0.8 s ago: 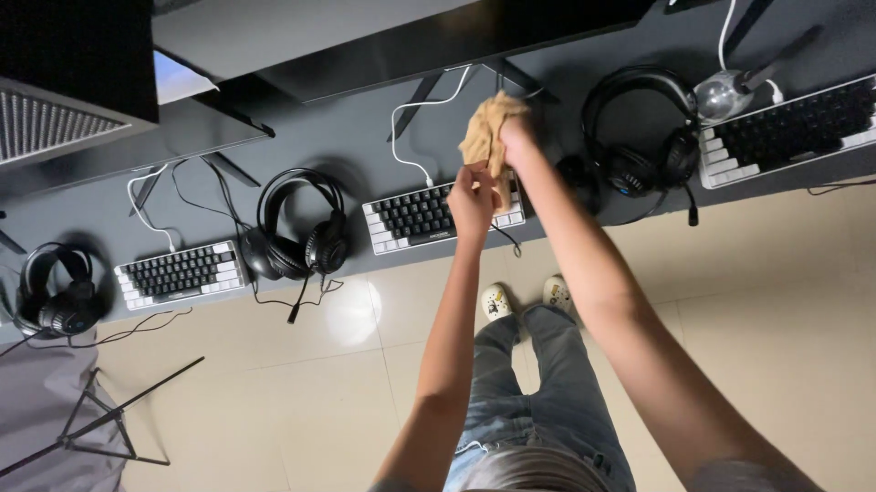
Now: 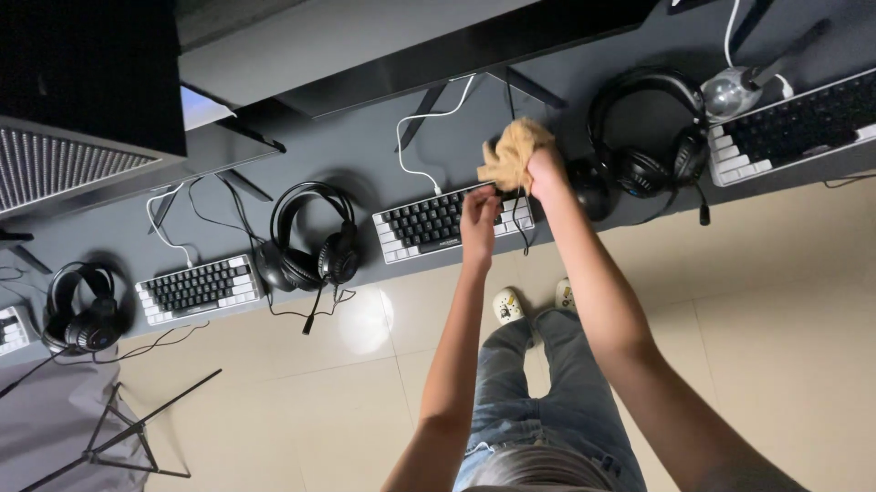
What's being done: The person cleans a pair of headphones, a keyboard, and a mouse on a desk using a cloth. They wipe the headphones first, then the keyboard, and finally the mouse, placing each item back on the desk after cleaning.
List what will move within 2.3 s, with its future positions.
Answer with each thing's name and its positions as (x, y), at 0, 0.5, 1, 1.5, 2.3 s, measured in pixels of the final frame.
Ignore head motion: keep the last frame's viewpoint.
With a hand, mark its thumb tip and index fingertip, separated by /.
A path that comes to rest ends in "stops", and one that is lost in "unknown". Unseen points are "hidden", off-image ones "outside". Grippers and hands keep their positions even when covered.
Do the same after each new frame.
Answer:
tan cleaning cloth: (515, 153) (565, 297) (621, 361) (668, 376) (648, 318)
black headphone cable: (517, 205) (553, 260) (604, 327) (628, 332) (623, 298)
left hand: (491, 199)/(493, 190) (553, 256)/(562, 256) (609, 326)/(600, 331) (589, 278)/(595, 283) (637, 323)/(642, 323)
right hand: (524, 128)/(518, 127) (572, 278)/(557, 272) (613, 353)/(607, 338) (666, 372)/(663, 358) (638, 316)/(632, 302)

